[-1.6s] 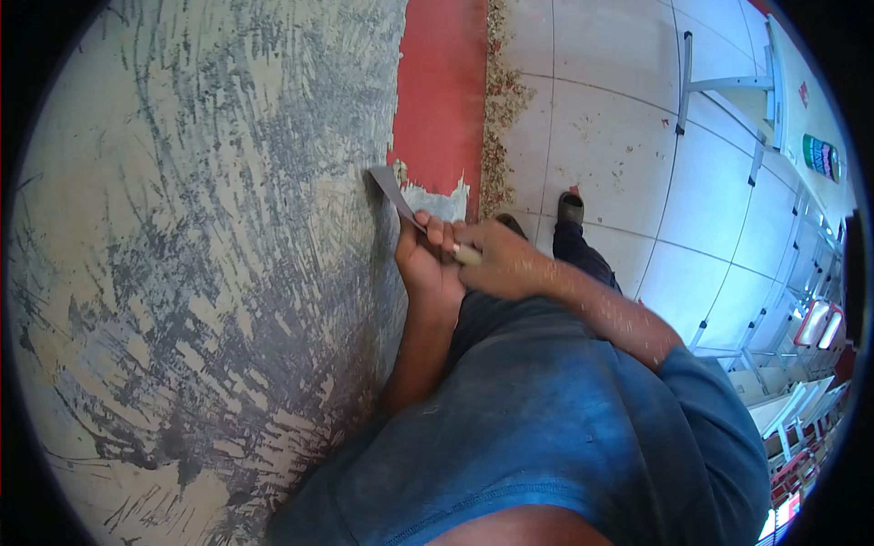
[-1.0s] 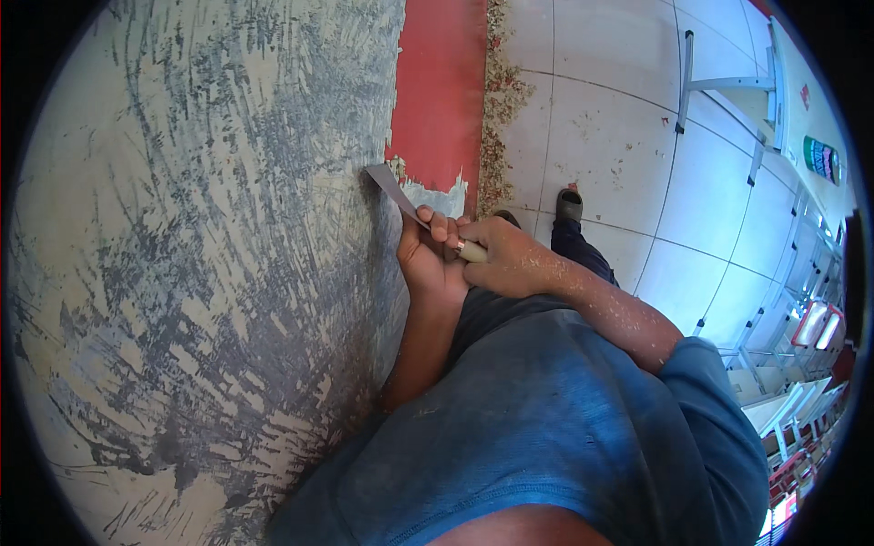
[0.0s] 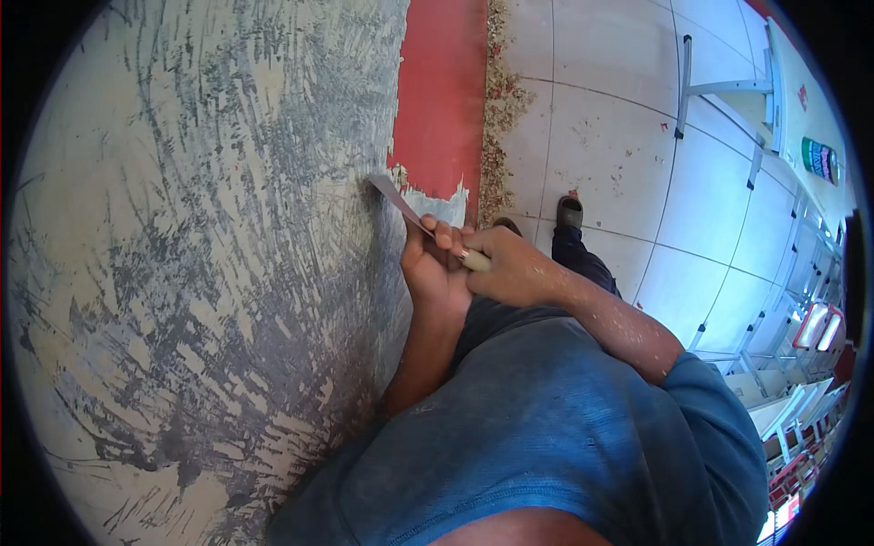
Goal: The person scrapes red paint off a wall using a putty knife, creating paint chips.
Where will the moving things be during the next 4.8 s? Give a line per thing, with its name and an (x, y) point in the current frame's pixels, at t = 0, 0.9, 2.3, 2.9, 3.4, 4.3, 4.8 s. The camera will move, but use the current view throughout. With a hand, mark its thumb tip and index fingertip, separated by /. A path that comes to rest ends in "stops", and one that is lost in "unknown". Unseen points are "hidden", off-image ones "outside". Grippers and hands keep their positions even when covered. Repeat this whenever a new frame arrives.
metal putty knife with pale handle: (417, 221) (404, 206) (418, 225) (410, 211) (416, 218) (412, 187) (413, 163)
left hand: (403, 213)/(423, 224) (400, 202)/(419, 211) (405, 219)/(428, 230) (399, 202)/(417, 212) (404, 200)/(426, 209) (410, 181)/(422, 187) (411, 170)/(429, 182)
right hand: (474, 277)/(468, 261) (469, 265)/(462, 253) (472, 280)/(467, 265) (461, 268)/(455, 255) (477, 265)/(472, 255) (465, 244)/(467, 235) (472, 233)/(469, 225)

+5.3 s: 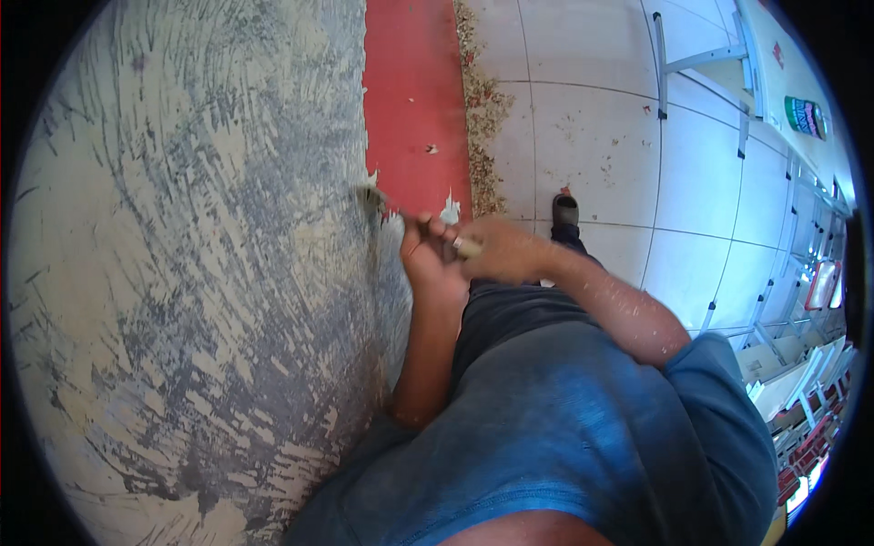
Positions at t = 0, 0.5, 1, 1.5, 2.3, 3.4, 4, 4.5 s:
metal putty knife with pale handle: (412, 221) (398, 183) (414, 214) (552, 160) (676, 236) hidden hidden hidden
left hand: (405, 205)/(421, 214) (392, 168)/(403, 178) (404, 201)/(425, 203) (417, 214)/(428, 207) (443, 173)/(445, 169) (373, 155)/(375, 147) (551, 172)/(552, 172) (498, 218)/(483, 211)
right hand: (459, 266)/(462, 256) (448, 237)/(451, 228) (472, 243)/(467, 235) (562, 182)/(562, 181) (687, 263)/(690, 264) (768, 200)/(768, 198) (764, 167)/(761, 166) (746, 210)/(742, 209)

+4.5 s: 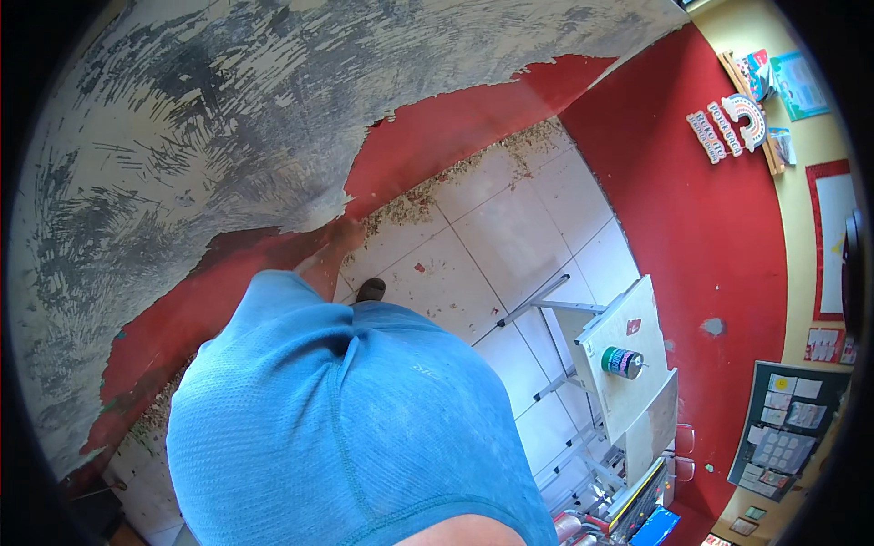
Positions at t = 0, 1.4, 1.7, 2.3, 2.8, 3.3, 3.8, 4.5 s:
metal putty knife with pale handle: hidden (460, 389) (472, 378) (403, 335) (394, 314) (359, 244) (344, 220) (350, 224)
left hand: (366, 231)/(363, 221) (340, 341)/(336, 332) (334, 334)/(329, 329) (311, 334)/(306, 328) (299, 357)/(289, 360) (350, 226)/(365, 233) (350, 212)/(352, 207) (354, 223)/(360, 222)
right hand: (518, 392)/(515, 392) (456, 406)/(454, 401) (460, 393)/(465, 382) (395, 357)/(401, 353) (394, 329)/(397, 322) (362, 270)/(367, 258) (350, 245)/(354, 233) (353, 242)/(356, 230)

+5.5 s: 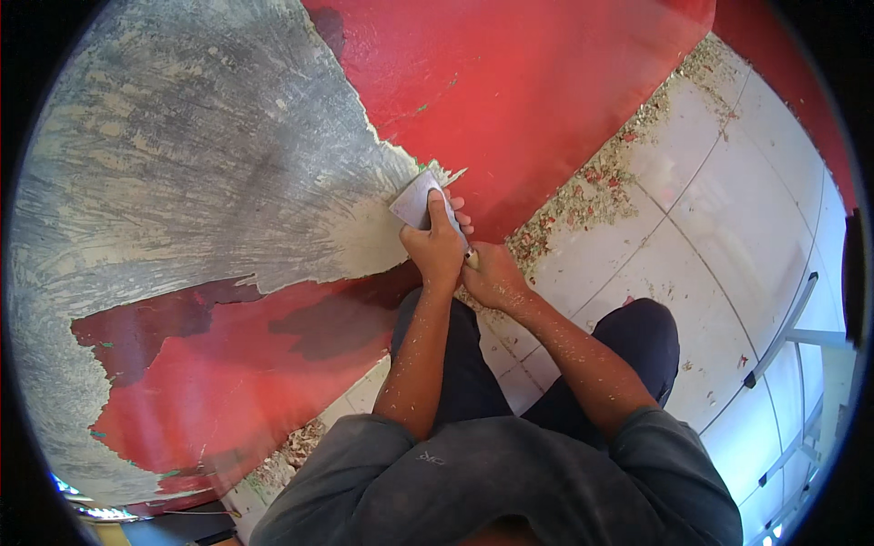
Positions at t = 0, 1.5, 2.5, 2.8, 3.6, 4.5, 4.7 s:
metal putty knife with pale handle: (438, 218) (446, 203) (448, 206) (449, 213) (447, 218) (441, 198) (438, 252)
left hand: (435, 190)/(450, 193) (438, 184)/(457, 192) (444, 183)/(464, 193) (443, 184)/(463, 192) (441, 191)/(458, 197) (430, 178)/(447, 174) (419, 242)/(428, 217)
right hand: (464, 262)/(470, 263) (466, 258)/(472, 244) (465, 257)/(472, 252) (470, 262)/(478, 258) (463, 264)/(468, 256) (474, 252)/(477, 234) (472, 265)/(472, 246)

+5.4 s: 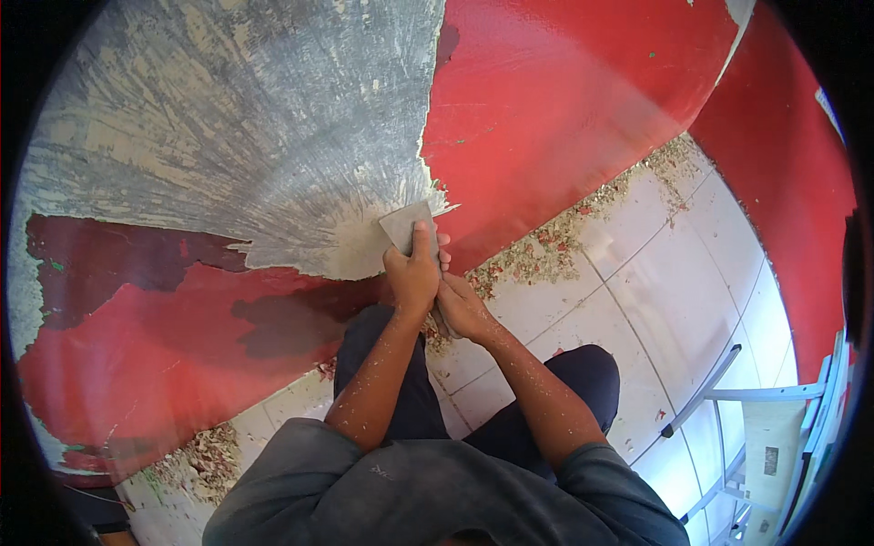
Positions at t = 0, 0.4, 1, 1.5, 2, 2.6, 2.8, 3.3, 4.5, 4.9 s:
metal putty knife with pale handle: (419, 246) (417, 244) (412, 244) (416, 241) (416, 232) (419, 233) (420, 229) (421, 224) (422, 232) (428, 211)
left hand: (423, 222)/(438, 230) (424, 226)/(434, 232) (421, 222)/(433, 232) (424, 221)/(435, 231) (426, 212)/(439, 223) (429, 211)/(440, 223) (431, 209)/(441, 219) (428, 211)/(440, 219) (432, 203)/(441, 211) (437, 191)/(448, 199)
right hand: (435, 277)/(428, 297) (433, 294)/(434, 302) (433, 304)/(441, 293) (432, 303)/(439, 291) (436, 299)/(443, 284) (439, 300)/(439, 277) (439, 299)/(440, 275) (441, 294)/(443, 273) (439, 284)/(443, 267) (444, 278)/(448, 262)

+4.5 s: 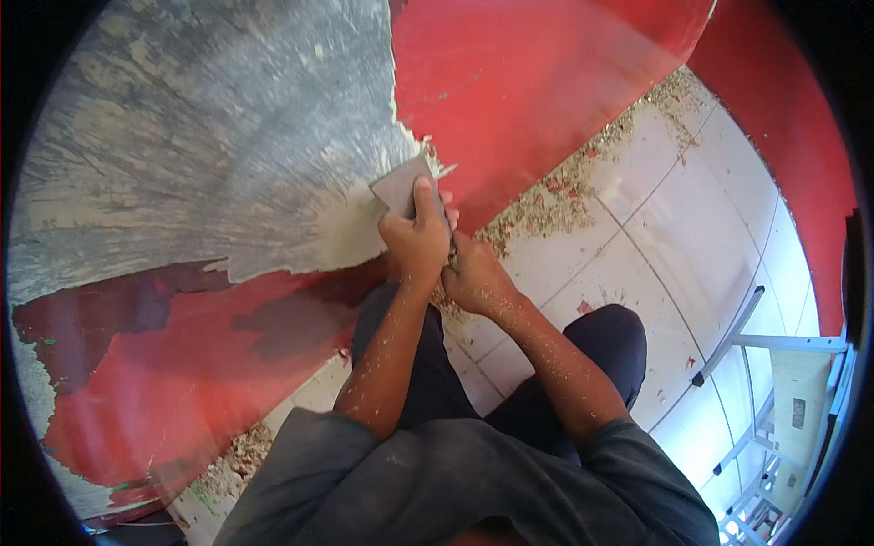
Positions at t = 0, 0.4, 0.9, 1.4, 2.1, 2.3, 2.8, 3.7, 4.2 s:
metal putty knife with pale handle: (418, 202) (420, 177) (411, 177) (421, 192) (390, 131) (401, 193) (531, 166) (545, 167) (395, 203)
left hand: (423, 168)/(436, 175) (426, 154)/(441, 161) (420, 157)/(437, 167) (424, 162)/(439, 169) (410, 111)/(433, 128) (410, 163)/(432, 173) (450, 288)/(443, 271) (483, 283)/(478, 264) (404, 189)/(423, 197)
right hand: (446, 255)/(448, 235) (450, 248)/(453, 229) (446, 248)/(453, 231) (447, 250)/(451, 235) (434, 217)/(439, 197) (436, 251)/(445, 237) (530, 229)/(527, 221) (529, 199)/(530, 193) (429, 244)/(424, 262)

